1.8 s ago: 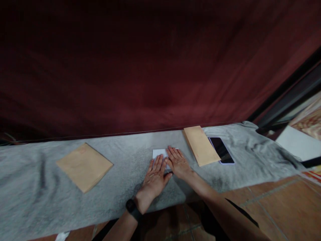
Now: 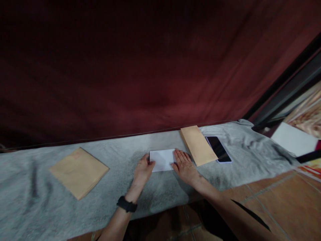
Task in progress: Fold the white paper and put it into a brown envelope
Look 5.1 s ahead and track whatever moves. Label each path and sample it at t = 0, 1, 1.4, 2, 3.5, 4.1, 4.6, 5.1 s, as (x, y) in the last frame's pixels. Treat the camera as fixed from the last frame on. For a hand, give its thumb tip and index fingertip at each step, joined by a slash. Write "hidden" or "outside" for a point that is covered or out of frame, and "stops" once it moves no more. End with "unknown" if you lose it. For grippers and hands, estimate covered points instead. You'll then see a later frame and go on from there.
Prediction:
right hand: (173, 164)/(174, 153) (172, 160)/(169, 153) (166, 171)/(163, 160) (168, 172)/(163, 161) (167, 172)/(163, 161) (171, 171)/(168, 159) (172, 170)/(169, 159) (168, 165)/(163, 158)

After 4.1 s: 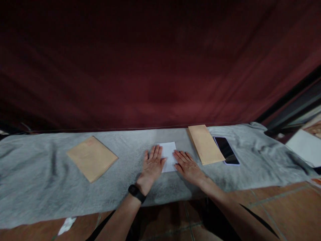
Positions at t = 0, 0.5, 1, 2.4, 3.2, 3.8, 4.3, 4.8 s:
white paper: (168, 157) (167, 154) (167, 155) (167, 156) (168, 156) (167, 156) (175, 155) (167, 156)
left hand: (164, 159)/(162, 148) (175, 170)/(173, 156) (180, 184)/(178, 166) (177, 187)/(175, 168) (166, 171)/(167, 164) (159, 165)/(161, 167) (164, 166)/(165, 169) (153, 160)/(150, 148)
right hand: (176, 166)/(173, 155) (177, 165)/(175, 155) (173, 160)/(168, 153) (171, 152)/(171, 144) (177, 153)/(174, 148) (175, 157)/(173, 148) (169, 161)/(166, 148) (161, 170)/(157, 159)

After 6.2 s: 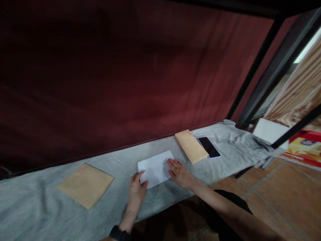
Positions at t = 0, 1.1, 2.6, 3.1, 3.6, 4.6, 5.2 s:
white paper: (157, 169) (157, 172) (159, 172) (158, 172) (157, 181) (154, 167) (154, 166)
left hand: (144, 181)/(144, 173) (155, 183)/(146, 174) (152, 173)/(145, 165) (147, 170)/(143, 163) (144, 173)/(141, 176) (144, 181)/(146, 175) (145, 175)/(145, 177)
right hand: (169, 173)/(166, 163) (170, 180)/(169, 168) (169, 166)/(169, 156) (173, 167)/(173, 157) (174, 166)/(171, 156) (169, 170)/(170, 175) (169, 167)/(166, 162)

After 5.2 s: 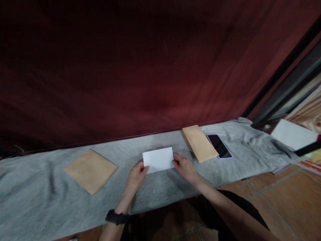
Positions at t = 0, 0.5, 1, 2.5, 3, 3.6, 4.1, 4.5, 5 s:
left hand: (149, 167)/(148, 169) (148, 167)/(145, 156) (147, 167)/(147, 160) (158, 173)/(150, 164) (161, 161)/(160, 153) (157, 163)/(152, 155) (153, 165)/(148, 155) (153, 165)/(148, 156) (149, 166)/(144, 159)
right hand: (174, 162)/(171, 156) (174, 163)/(172, 152) (174, 164)/(170, 158) (170, 164)/(168, 155) (165, 161)/(162, 154) (167, 161)/(168, 151) (171, 160)/(171, 150) (164, 170)/(164, 158) (168, 169)/(170, 156)

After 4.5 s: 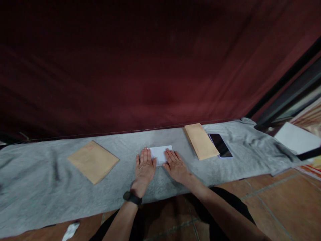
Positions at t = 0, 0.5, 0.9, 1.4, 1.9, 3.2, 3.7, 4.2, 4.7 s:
left hand: (154, 159)/(149, 150) (149, 161)/(145, 153) (149, 162)/(148, 151) (148, 155)/(149, 147) (155, 159)/(155, 160) (167, 171)/(159, 158) (158, 166)/(150, 158) (164, 160)/(165, 149) (160, 158)/(158, 149)
right hand: (164, 165)/(165, 153) (168, 164)/(170, 152) (165, 167)/(170, 152) (172, 153)/(168, 151) (170, 154)/(167, 145) (169, 171)/(167, 159) (174, 168)/(173, 158) (164, 157)/(163, 149) (166, 157)/(168, 148)

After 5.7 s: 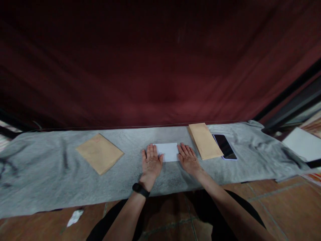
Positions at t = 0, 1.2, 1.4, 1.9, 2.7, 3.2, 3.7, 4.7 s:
white paper: (166, 153) (165, 152) (165, 151) (169, 144) (167, 154) (171, 152) (171, 153) (174, 150)
brown envelope: (99, 153) (99, 153) (99, 153) (99, 153) (99, 153) (99, 152) (99, 152) (149, 157)
left hand: (161, 155)/(155, 146) (155, 155)/(153, 145) (157, 153)/(153, 143) (160, 149)/(155, 143) (157, 159)/(160, 155) (109, 167)/(111, 163) (113, 167)/(115, 163) (167, 173)/(170, 167)
right hand: (180, 156)/(179, 146) (167, 166)/(167, 153) (169, 162)/(167, 151) (174, 148)/(171, 150) (176, 152)/(173, 148) (180, 154)/(180, 153) (180, 156)/(180, 154) (167, 160)/(166, 158)

